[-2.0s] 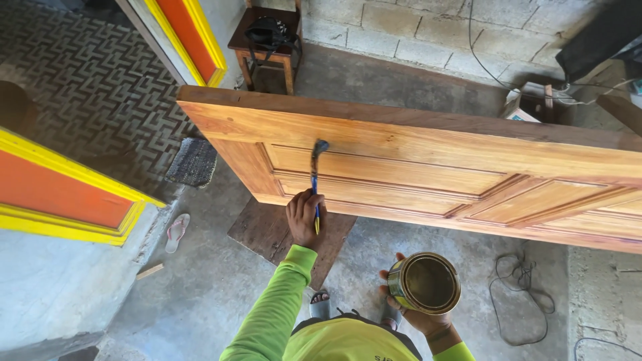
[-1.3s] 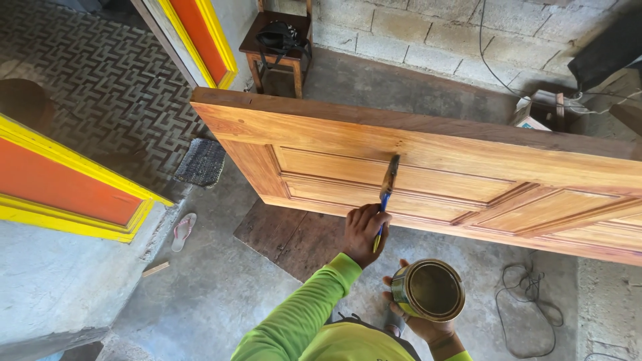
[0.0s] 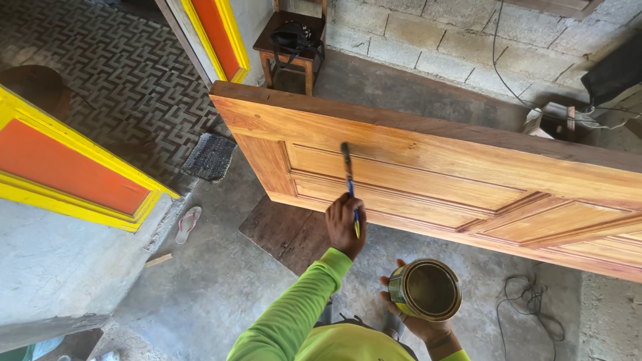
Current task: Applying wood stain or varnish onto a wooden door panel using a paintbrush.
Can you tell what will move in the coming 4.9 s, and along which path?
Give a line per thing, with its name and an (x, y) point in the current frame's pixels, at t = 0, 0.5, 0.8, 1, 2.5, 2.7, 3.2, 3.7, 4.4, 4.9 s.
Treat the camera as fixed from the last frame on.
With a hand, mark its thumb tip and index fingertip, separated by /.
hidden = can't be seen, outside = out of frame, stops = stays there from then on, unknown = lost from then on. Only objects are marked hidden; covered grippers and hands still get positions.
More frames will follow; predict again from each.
blue and yellow paintbrush: (350, 185) (331, 185) (306, 203) (326, 227) (448, 301) (441, 299) (428, 297) (425, 297) (418, 296) (382, 275)
open varnish can: (426, 288) (425, 288) (418, 283) (417, 279) (425, 302) (423, 302) (418, 301) (416, 300) (411, 299) (402, 285)
left hand: (361, 207)/(358, 201) (334, 206)/(334, 199) (308, 221)/(302, 212) (316, 245)/(314, 233) (455, 310)/(452, 302) (446, 310)/(442, 302) (432, 305)/(430, 296) (429, 305)/(426, 297) (426, 304)/(423, 296) (372, 273)/(376, 266)
right hand: (440, 276)/(398, 264) (439, 274)/(397, 264) (434, 269)/(393, 259) (432, 266)/(394, 253) (435, 269)/(399, 265) (431, 269)/(397, 265) (424, 267)/(392, 265) (424, 268)/(391, 264) (427, 268)/(385, 261) (430, 257)/(384, 251)

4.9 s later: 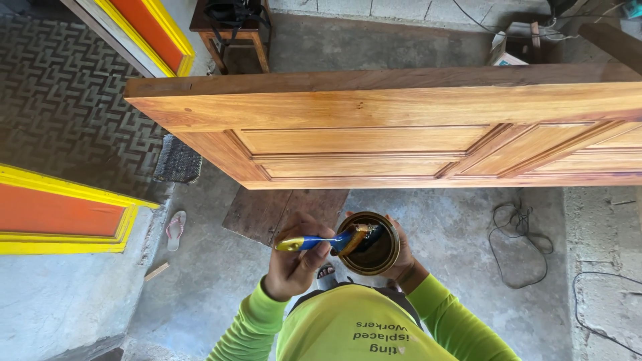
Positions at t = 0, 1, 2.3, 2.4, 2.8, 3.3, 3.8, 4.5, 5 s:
blue and yellow paintbrush: (331, 241) (375, 217) (450, 152) (437, 152) (456, 151) (380, 150) (297, 156) (379, 155) (277, 148)
open varnish can: (369, 244) (412, 221) (509, 211) (507, 212) (506, 221) (494, 231) (465, 244) (439, 259) (405, 252)
left hand: (321, 241)/(325, 233) (344, 224)/(351, 217) (446, 173)/(447, 159) (434, 172)/(433, 159) (451, 174)/(451, 162) (379, 172)/(377, 160) (306, 174)/(297, 164) (380, 177)/(377, 165) (281, 169)/(273, 157)
right hand: (391, 211)/(348, 215) (422, 205)/(392, 202) (522, 196)/(475, 195) (521, 198)/(474, 196) (524, 204)/(471, 202) (510, 215)/(460, 210) (477, 233)/(433, 221) (446, 245)/(408, 233) (410, 236)/(374, 228)

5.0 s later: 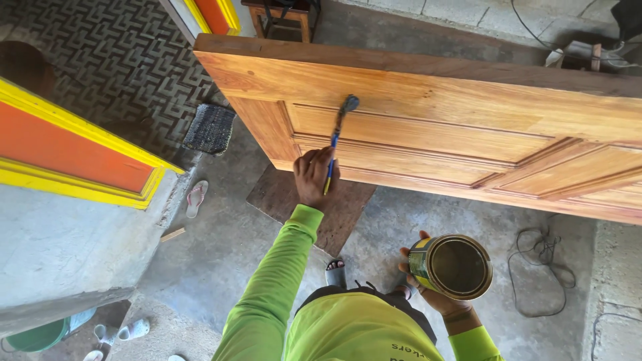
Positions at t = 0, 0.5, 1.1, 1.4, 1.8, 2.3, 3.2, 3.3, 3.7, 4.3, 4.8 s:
blue and yellow paintbrush: (335, 138) (313, 138) (509, 167) (486, 155) (467, 164) (542, 152) (585, 160) (570, 155) (475, 140) (594, 166) (536, 161)
open varnish can: (451, 266) (438, 262) (492, 289) (517, 287) (522, 273) (557, 268) (574, 269) (575, 269) (566, 265) (573, 273) (596, 277)
left hand: (335, 160)/(330, 147) (324, 157)/(315, 148) (498, 196)/(512, 183) (477, 179)/(486, 169) (464, 186)/(469, 177) (531, 178)/(544, 169) (583, 190)/(595, 178) (567, 185)/(575, 174) (480, 162)/(482, 155) (593, 197)/(601, 185) (535, 186)/(542, 178)
right hand: (460, 250)/(420, 235) (449, 247)/(407, 233) (509, 273)/(463, 249) (535, 273)/(486, 249) (540, 255)/(491, 235) (575, 249)/(522, 233) (593, 252)/(531, 239) (592, 251)/(532, 238) (584, 247)/(522, 235) (589, 258)/(534, 243) (608, 256)/(549, 241)

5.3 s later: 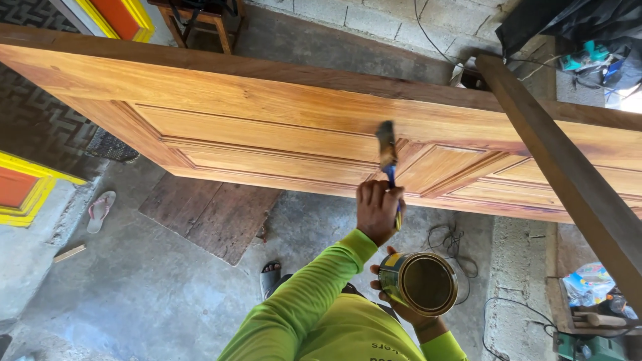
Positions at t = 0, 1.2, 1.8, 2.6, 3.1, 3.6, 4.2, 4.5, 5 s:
blue and yellow paintbrush: (390, 172) (402, 175) (341, 171) (203, 285) (199, 337) outside (186, 328) (188, 324) (179, 333)
open varnish can: (420, 283) (401, 321) (384, 346) (340, 328) (322, 319) (301, 296) (259, 298) (256, 301) (251, 311)
left hand: (402, 198)/(400, 189) (411, 200)/(408, 191) (353, 193)/(348, 189) (183, 299)/(192, 288) (184, 349)/(188, 339) outside (190, 340)/(188, 323) (196, 338)/(195, 321) (187, 352)/(189, 336)
right hand: (433, 264)/(387, 249) (415, 305)/(374, 280) (405, 332)/(357, 300) (348, 309)/(309, 300) (331, 300)/(294, 296) (322, 277)/(284, 273) (290, 272)/(249, 258) (284, 273)/(245, 257) (281, 283)/(245, 269)

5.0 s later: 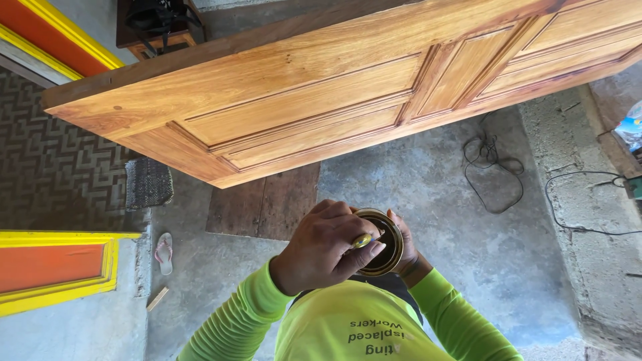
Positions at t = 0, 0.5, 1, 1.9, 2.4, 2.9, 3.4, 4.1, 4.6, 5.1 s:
blue and yellow paintbrush: (365, 239) (361, 245) (370, 249) (367, 253) (366, 256) (373, 270) (424, 283) (573, 355) outside outside
open varnish can: (377, 243) (375, 247) (380, 249) (378, 257) (377, 257) (384, 263) (430, 257) (515, 308) (579, 333) outside
left hand: (380, 248)/(374, 239) (378, 252)/(369, 242) (380, 258)/(371, 249) (375, 263)/(366, 252) (377, 266)/(367, 255) (387, 282)/(378, 270) (445, 299)/(434, 284) outside/(574, 350) outside outside
right hand: (394, 208)/(352, 213) (387, 209)/(355, 220) (384, 210)/(355, 220) (379, 215)/(349, 225) (379, 216)/(351, 228) (391, 224)/(357, 236) (408, 223)/(378, 242) (530, 325)/(494, 332) (561, 359)/(516, 356) outside/(618, 234)

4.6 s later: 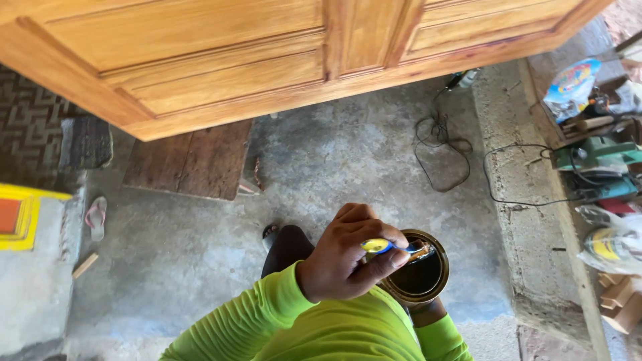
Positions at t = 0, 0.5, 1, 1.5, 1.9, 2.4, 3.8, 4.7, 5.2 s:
blue and yellow paintbrush: (397, 248) (529, 162) (622, 85) (572, 52) (501, 7) (470, 6) hidden outside outside
open varnish can: (415, 268) (493, 207) (541, 154) (522, 124) (497, 66) (494, 16) (509, 20) (508, 30) (508, 26)
left hand: (405, 260)/(401, 250) (527, 163)/(522, 155) (621, 92)/(615, 85) (571, 48)/(566, 48) outside (437, 7)/(448, 7) outside outside (393, 4)/outside
right hand: (394, 289)/(359, 288) (507, 177)/(463, 175) (577, 126)/(522, 123) (556, 101)/(507, 99) (519, 46)/(478, 48) outside/(469, 10) outside/(478, 19) (508, 8)/(472, 24) outside/(473, 21)

